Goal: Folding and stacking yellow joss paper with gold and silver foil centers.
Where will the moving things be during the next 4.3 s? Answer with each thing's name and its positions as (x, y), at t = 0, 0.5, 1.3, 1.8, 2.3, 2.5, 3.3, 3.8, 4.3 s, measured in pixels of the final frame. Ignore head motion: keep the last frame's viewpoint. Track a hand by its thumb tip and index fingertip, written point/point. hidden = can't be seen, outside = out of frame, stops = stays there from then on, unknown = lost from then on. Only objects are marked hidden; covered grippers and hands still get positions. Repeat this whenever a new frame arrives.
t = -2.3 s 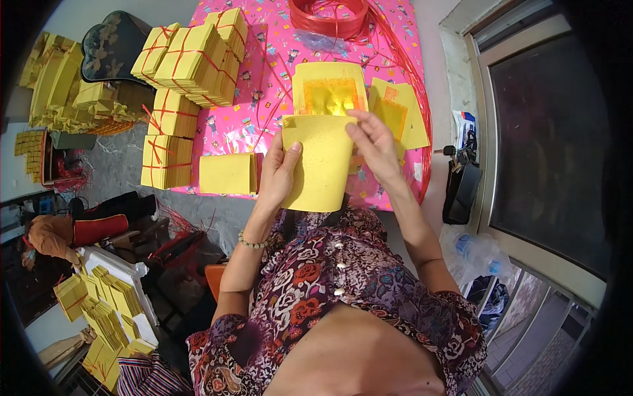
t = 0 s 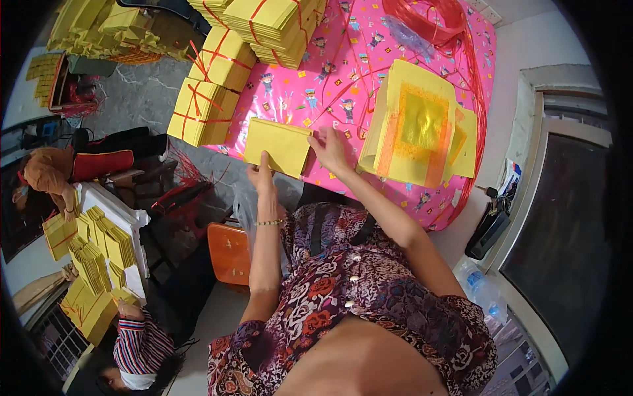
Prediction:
folded yellow joss paper bunch: (277, 148) (280, 148) (280, 149) (290, 154) stops
yellow joss paper bunch with gold foil: (420, 123) (420, 123) (420, 123) (420, 123) (425, 126) (424, 124) (431, 125) (430, 123) (436, 116)
left hand: (263, 152)/(254, 154) (272, 135)/(246, 130) (273, 137)/(261, 130) (279, 137)/(247, 121) (376, 180)/(372, 138) (379, 176)/(375, 139) (401, 144)/(411, 136) (378, 132)/(385, 123) (405, 128)/(419, 114)
right hand: (308, 140)/(319, 129) (292, 159)/(315, 132) (297, 149)/(309, 129) (358, 186)/(357, 173) (407, 181)/(412, 163) (410, 174)/(413, 164) (435, 153)/(436, 145) (448, 144)/(446, 135) (445, 140)/(442, 128)

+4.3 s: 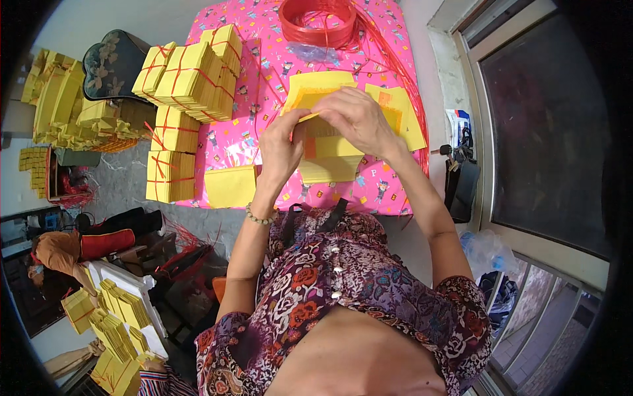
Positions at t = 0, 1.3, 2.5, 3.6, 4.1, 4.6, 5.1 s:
yellow joss paper bunch with gold foil: (315, 104) (331, 110) (330, 139) (287, 130) (292, 134) (289, 131) (297, 125)
left hand: (301, 127)/(304, 110) (291, 124)/(281, 108) (316, 133)/(328, 120) (268, 128)/(280, 118) (267, 132)/(277, 124) (254, 133)/(267, 122) (259, 130)/(275, 118)
right hand: (325, 117)/(322, 110) (388, 98)/(378, 96) (339, 121)/(338, 117) (332, 164)/(335, 150) (328, 173)/(334, 161) (333, 161)/(331, 153) (339, 159)/(338, 148)

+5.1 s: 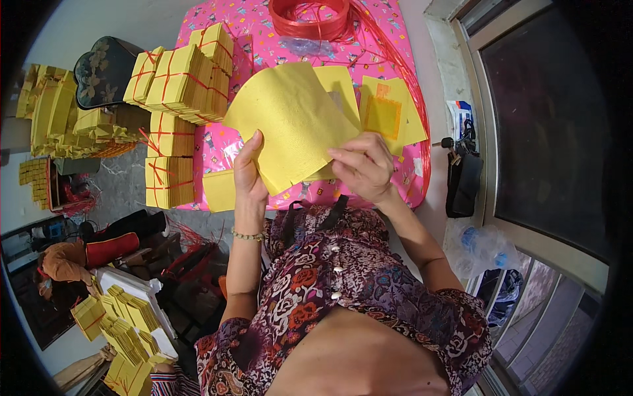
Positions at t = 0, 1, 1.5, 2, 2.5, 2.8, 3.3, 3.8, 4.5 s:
yellow joss paper bunch with gold foil: (292, 126) (323, 100) (325, 111) (323, 118) (334, 136) (327, 125) stops
left hand: (253, 134)/(270, 119) (282, 120)/(279, 108) (290, 122)/(279, 109) (298, 127)/(298, 106) (326, 132)/(326, 114) (322, 121)/(319, 107) (316, 117)/(322, 111) (319, 122)/(320, 108) (317, 125)/(305, 96)
right hand: (337, 161)/(335, 151) (379, 88)/(375, 89) (367, 106)/(371, 93) (376, 85)/(362, 86) (358, 103)/(334, 105) (363, 103)/(339, 104) (343, 114)/(335, 114) (344, 117)/(335, 113) (338, 124)/(335, 109)

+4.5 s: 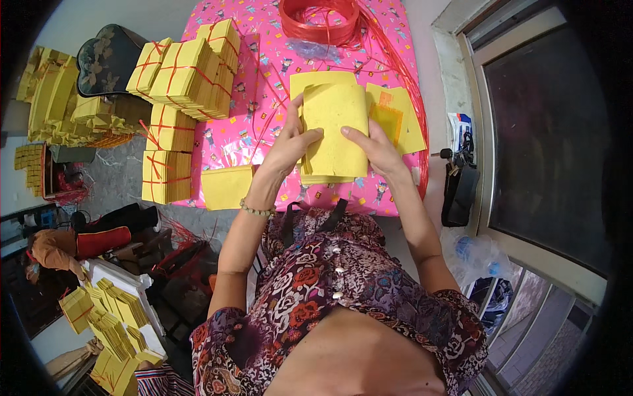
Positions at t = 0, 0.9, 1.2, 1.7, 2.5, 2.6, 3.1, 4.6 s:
yellow joss paper bunch with gold foil: (335, 131) (341, 151) (343, 152) (339, 145) (341, 154) (341, 155) (349, 142) (333, 155)
left hand: (323, 129)/(312, 99) (333, 133)/(326, 109) (334, 134)/(328, 111) (331, 118)/(332, 108) (317, 112)/(326, 106) (312, 110)/(326, 107) (339, 138)/(339, 124) (322, 136)/(313, 116)
right hand: (344, 129)/(340, 114) (365, 128)/(357, 113) (367, 128)/(359, 116) (358, 115)/(350, 106) (358, 134)/(355, 117) (359, 135)/(355, 118) (367, 116)/(360, 107) (359, 124)/(354, 121)

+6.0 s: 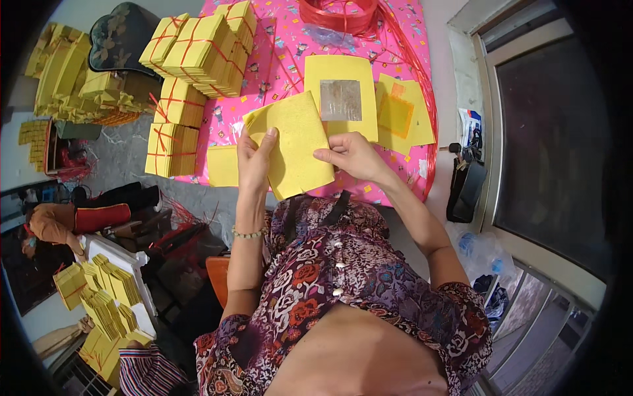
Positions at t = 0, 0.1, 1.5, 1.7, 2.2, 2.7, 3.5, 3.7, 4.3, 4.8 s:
yellow joss paper bunch with gold foil: (293, 146) (290, 146) (272, 184) (272, 194) (251, 187) (241, 166) (240, 172) (234, 169) (228, 166) (228, 166)
left hand: (278, 130)/(272, 118) (271, 131)/(268, 120) (249, 178)/(238, 167) (250, 190)/(239, 179) (225, 196)/(225, 190) (220, 182)/(223, 183) (222, 184)/(224, 187) (219, 181)/(217, 185) (269, 158)/(258, 147) (319, 147)/(301, 121)
right hand: (317, 151)/(317, 155) (313, 152)/(315, 158) (271, 154)/(277, 157) (264, 162)/(271, 164) (268, 178)/(272, 175) (250, 156)/(251, 146) (254, 172)/(267, 166) (246, 175)/(249, 170) (348, 154)/(344, 146) (368, 145)/(374, 127)

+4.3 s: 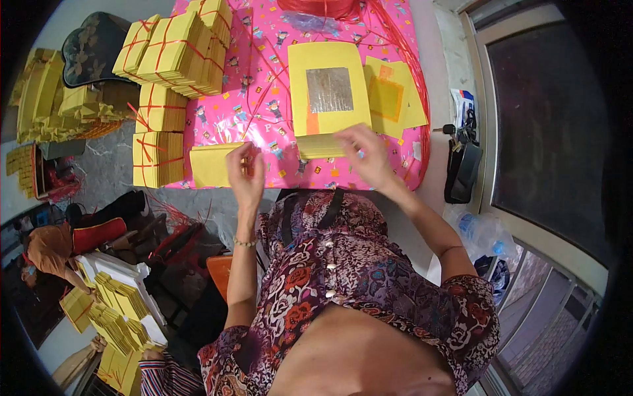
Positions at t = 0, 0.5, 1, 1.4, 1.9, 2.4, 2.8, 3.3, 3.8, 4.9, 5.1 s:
yellow sheet with gold foil and orange print: (386, 99) (386, 99) (386, 99) (386, 99) (386, 99) (384, 98) (372, 92) (371, 94) (374, 92) (395, 69) (395, 69)
yellow sheet with silver foil: (413, 101) (413, 101) (413, 101) (413, 101) (413, 101) (413, 101) (413, 101) (404, 92) (405, 90) (425, 71) (425, 71)
left hand: (259, 155)/(247, 145) (311, 139)/(290, 113) (316, 142)/(308, 117) (314, 138)/(311, 121) (311, 139)/(310, 122) (310, 140)/(309, 123) (310, 141)/(310, 123) (310, 142)/(311, 124) (311, 145)/(312, 126) (313, 141)/(315, 124) (309, 139)/(310, 122)
right hand: (342, 146)/(337, 138) (362, 134)/(367, 115) (362, 69)/(363, 52) (338, 49)/(334, 41) (388, 103)/(403, 101) (388, 125)/(406, 126) (386, 111)/(396, 106) (406, 96)/(416, 89) (405, 91)/(416, 89) (358, 135)/(358, 118) (352, 142)/(351, 125)

